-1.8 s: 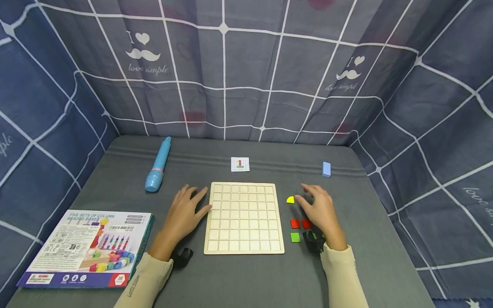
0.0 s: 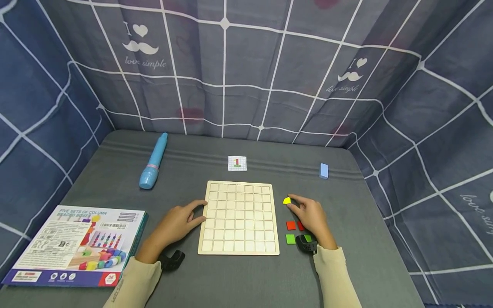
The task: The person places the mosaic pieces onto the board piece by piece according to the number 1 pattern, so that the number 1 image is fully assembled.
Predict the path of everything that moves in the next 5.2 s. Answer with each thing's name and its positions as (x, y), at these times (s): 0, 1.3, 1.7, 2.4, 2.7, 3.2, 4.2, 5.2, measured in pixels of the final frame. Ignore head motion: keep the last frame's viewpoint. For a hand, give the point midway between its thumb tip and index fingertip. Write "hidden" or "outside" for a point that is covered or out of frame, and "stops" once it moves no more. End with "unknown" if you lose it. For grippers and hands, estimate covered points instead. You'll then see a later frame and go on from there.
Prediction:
yellow quarter-circle mosaic piece: (287, 201) (278, 200) (268, 189) (245, 188) (236, 190) (232, 191) (231, 195) (231, 196)
right hand: (286, 202) (278, 200) (266, 190) (243, 188) (234, 191) (231, 192) stops

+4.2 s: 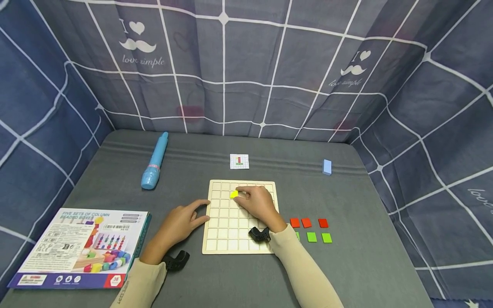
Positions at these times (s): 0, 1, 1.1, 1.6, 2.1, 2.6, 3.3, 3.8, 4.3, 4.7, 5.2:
right hand: (232, 195) (233, 194) (235, 192) (252, 189) (287, 201) (323, 220) (324, 223) (323, 224) (324, 220) stops

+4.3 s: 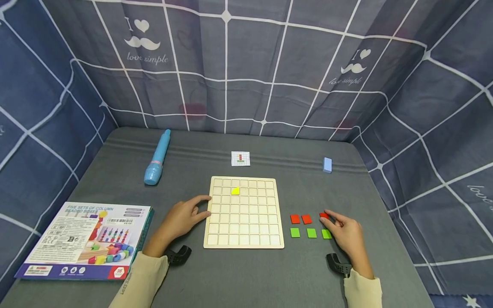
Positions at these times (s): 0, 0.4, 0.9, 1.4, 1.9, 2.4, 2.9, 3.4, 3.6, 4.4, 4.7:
red square mosaic piece: (324, 216) (324, 216) (324, 215) (323, 215) (311, 209) (295, 197) (278, 188) (266, 185) (260, 187) (246, 192) (245, 192)
right hand: (324, 217) (325, 219) (326, 219) (325, 218) (312, 213) (296, 201) (279, 190) (266, 187) (259, 189) (244, 194) (243, 193)

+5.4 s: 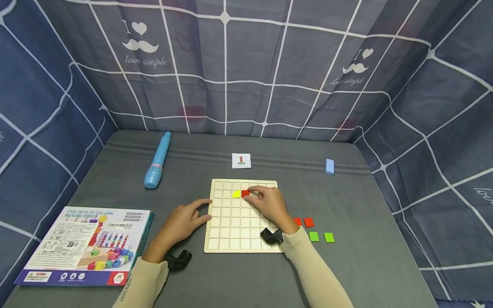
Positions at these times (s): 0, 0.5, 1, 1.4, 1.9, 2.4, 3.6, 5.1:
right hand: (243, 196) (243, 196) (243, 196) (243, 197) (255, 197) (293, 199) (311, 223) (309, 226)

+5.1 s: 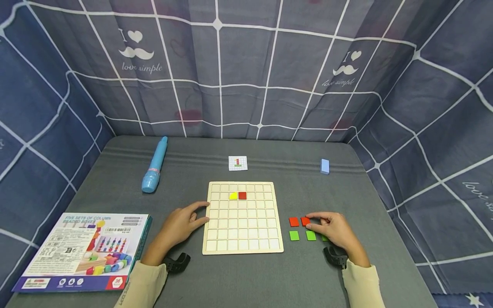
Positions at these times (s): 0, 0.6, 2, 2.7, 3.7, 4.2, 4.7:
red square mosaic piece: (305, 221) (306, 219) (301, 205) (282, 195) (253, 196) (245, 198) (243, 202)
right hand: (306, 225) (306, 223) (301, 209) (280, 198) (253, 199) (244, 201) (241, 206)

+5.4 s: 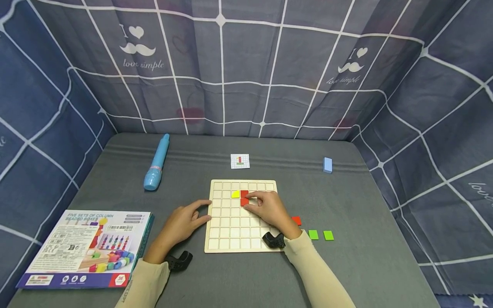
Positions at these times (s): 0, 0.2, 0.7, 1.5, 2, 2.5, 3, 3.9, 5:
red square mosaic piece: (297, 221) (297, 221) (297, 221) (297, 221) (297, 221) (297, 221) (296, 220) (296, 219) (286, 208)
right hand: (242, 205) (242, 205) (243, 205) (269, 203) (295, 213) (299, 222) (299, 224) (298, 222) (287, 211)

